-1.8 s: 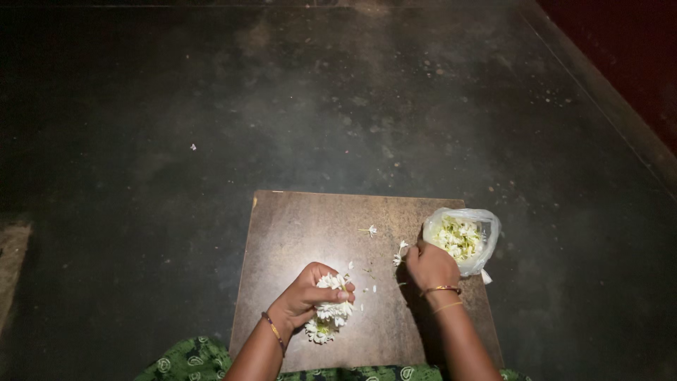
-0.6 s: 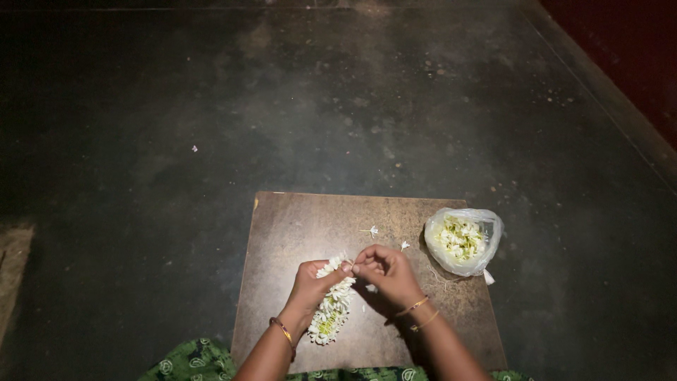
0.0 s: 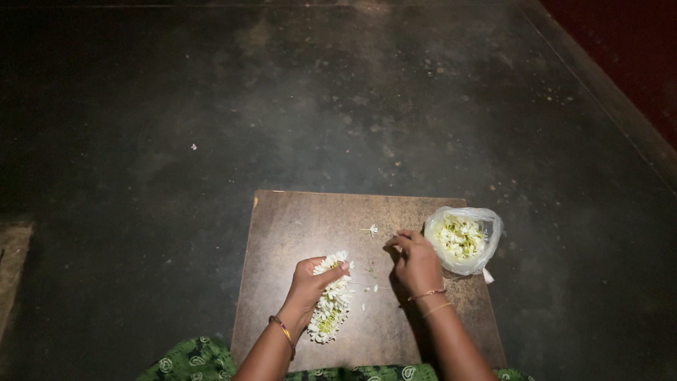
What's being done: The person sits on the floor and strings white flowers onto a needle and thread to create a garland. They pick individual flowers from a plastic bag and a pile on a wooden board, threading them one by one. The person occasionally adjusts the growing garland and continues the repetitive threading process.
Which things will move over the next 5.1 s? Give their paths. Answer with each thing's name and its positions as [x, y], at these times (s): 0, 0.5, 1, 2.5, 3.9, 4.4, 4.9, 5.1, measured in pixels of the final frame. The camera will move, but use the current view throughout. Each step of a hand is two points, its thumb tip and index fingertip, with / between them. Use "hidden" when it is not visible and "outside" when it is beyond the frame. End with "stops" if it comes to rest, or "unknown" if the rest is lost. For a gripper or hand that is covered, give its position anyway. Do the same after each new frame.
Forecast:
right hand: [394, 253]/[388, 248] [400, 256]/[402, 251] [356, 267]/[356, 263] [363, 270]/[360, 278] [386, 242]/[384, 255] [364, 257]/[363, 273] [383, 244]/[375, 248] [377, 248]/[370, 256]

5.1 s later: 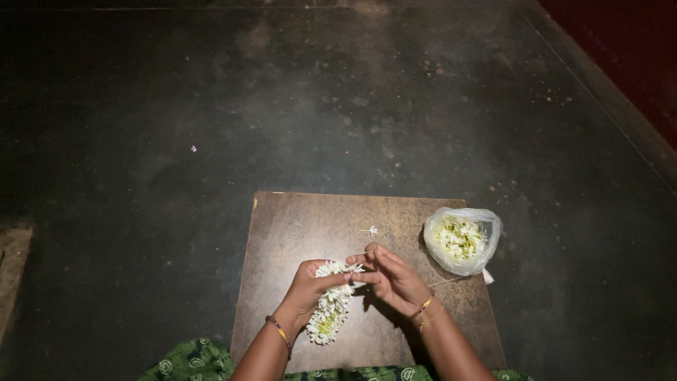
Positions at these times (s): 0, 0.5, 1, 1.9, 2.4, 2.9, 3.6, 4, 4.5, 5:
handful of loose white flowers: hidden hidden hidden hidden hidden [439, 238] [427, 238] [374, 252] [366, 251] [366, 251]
thin white thread: [361, 253] [357, 256] [360, 252] [371, 272] [377, 274] [383, 275] hidden hidden hidden hidden
right hand: [376, 249]/[369, 257] [369, 255]/[364, 261] [376, 250]/[367, 251] [403, 236]/[399, 240] [387, 251]/[393, 253] [444, 246]/[441, 225] [445, 235]/[448, 226] [389, 245]/[388, 232] [383, 246]/[390, 243] [376, 250]/[374, 242]

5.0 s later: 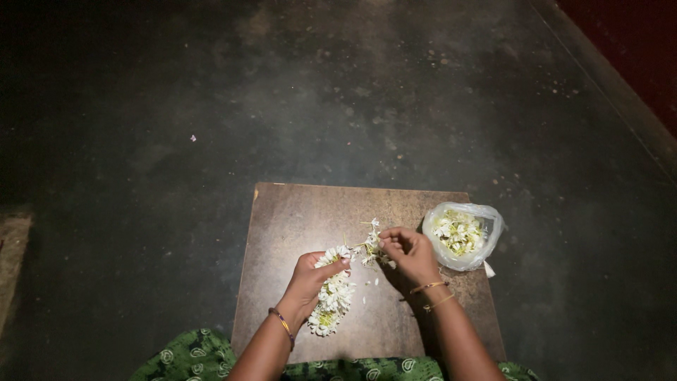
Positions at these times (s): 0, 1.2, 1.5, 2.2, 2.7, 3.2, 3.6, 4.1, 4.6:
single white flower: [387, 260] [346, 253] hidden hidden hidden hidden hidden hidden hidden
single white flower: hidden hidden hidden [389, 254] [353, 260] [353, 266] [357, 273] [353, 273] hidden
right hand: [379, 243]/[377, 235] [356, 261]/[360, 248] [383, 240]/[378, 235] [386, 257]/[386, 252] [360, 258]/[363, 257] [355, 264]/[353, 262] [363, 251]/[349, 260] [368, 260]/[366, 267] [357, 271]/[356, 278]

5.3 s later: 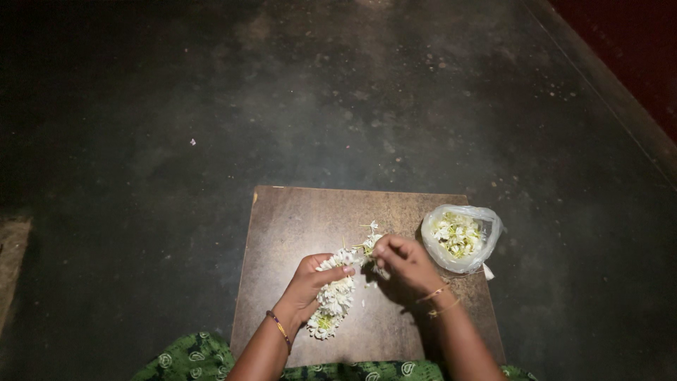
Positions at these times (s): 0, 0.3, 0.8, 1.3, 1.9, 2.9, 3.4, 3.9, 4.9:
thin white thread: [366, 262] [366, 263] [365, 264] [359, 248] [357, 247] [379, 270] [377, 271] [375, 272] hidden
left hand: [349, 271]/[351, 265] [349, 269]/[349, 263] [346, 267]/[348, 265] [350, 272]/[350, 266] [350, 270]/[347, 257] [346, 279]/[350, 272] [350, 284]/[354, 279] [352, 281]/[347, 275] [350, 273]/[348, 264]
right hand: [376, 248]/[376, 259] [392, 236]/[388, 248] [373, 246]/[380, 266] [371, 250]/[364, 256] [372, 244]/[365, 252] [412, 238]/[419, 236] [411, 255]/[414, 252] [404, 254]/[401, 249] [404, 239]/[407, 240]

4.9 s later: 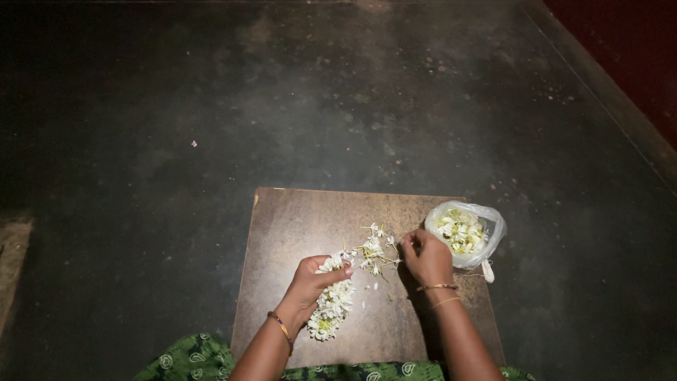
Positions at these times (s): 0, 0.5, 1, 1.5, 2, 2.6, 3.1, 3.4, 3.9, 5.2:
single white flower: [390, 241] [389, 243] [384, 242] [352, 263] [355, 271] [355, 276] [358, 272] [360, 281] hidden hidden
thin white thread: hidden hidden hidden hidden hidden hidden hidden hidden [375, 254] [359, 249]
right hand: [405, 240]/[407, 241] [396, 251]/[398, 248] [386, 243]/[387, 244] [354, 264]/[355, 259] [361, 254]/[352, 257] [373, 260]/[372, 268] [361, 269]/[359, 278] [362, 260]/[360, 268] [401, 236]/[399, 248] [373, 252]/[368, 260]

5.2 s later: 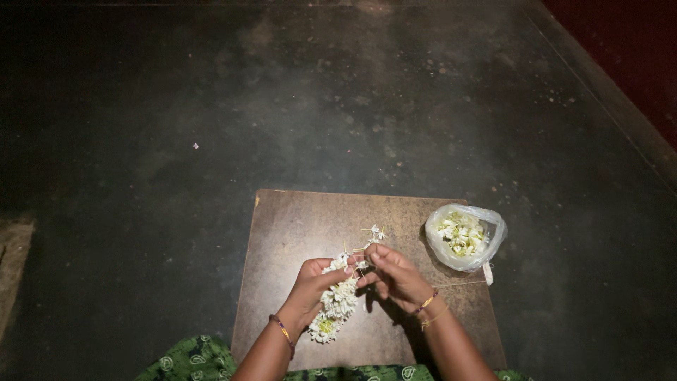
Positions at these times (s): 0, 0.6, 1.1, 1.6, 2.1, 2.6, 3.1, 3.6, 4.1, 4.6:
single white flower: hidden hidden hidden hidden hidden hidden hidden [362, 252] [352, 254] [342, 257]
thin white thread: [359, 251] [357, 251] [370, 260] [382, 269] [376, 274] [370, 281] [369, 280] hidden hidden hidden
left hand: [349, 272]/[353, 267] [351, 275]/[354, 264] [351, 275]/[354, 270] [349, 281]/[353, 274] [355, 287]/[345, 287] [354, 283]/[347, 277] [354, 281]/[352, 275] [351, 271]/[352, 274] [350, 270]/[352, 270] [344, 267]/[345, 269]
right hand: [373, 254]/[368, 262] [376, 246]/[371, 255] [387, 240]/[380, 247] [416, 234]/[422, 237] [389, 264]/[394, 258] [386, 262]/[389, 262] [385, 263]/[391, 261] [370, 257]/[368, 257] [360, 265]/[360, 260] [356, 267]/[351, 265]

